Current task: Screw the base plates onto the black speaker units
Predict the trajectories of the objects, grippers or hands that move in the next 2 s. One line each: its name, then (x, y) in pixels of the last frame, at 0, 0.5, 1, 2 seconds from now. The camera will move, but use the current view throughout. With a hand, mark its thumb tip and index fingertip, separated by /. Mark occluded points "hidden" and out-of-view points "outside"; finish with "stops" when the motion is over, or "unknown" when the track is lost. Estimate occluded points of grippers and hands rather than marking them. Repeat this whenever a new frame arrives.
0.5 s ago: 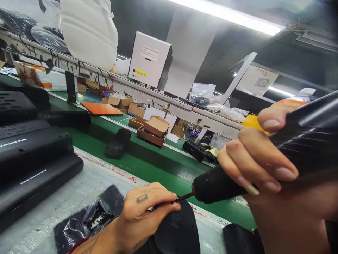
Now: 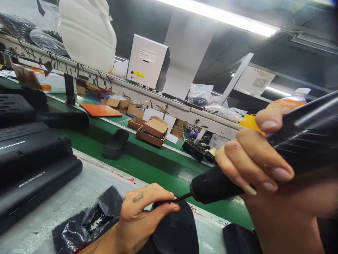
black electric screwdriver: hidden (268, 149) (254, 145) (232, 138)
left hand: (180, 204)/(175, 200) (162, 194)/(170, 189) (169, 196)/(170, 199) (170, 198)/(170, 201)

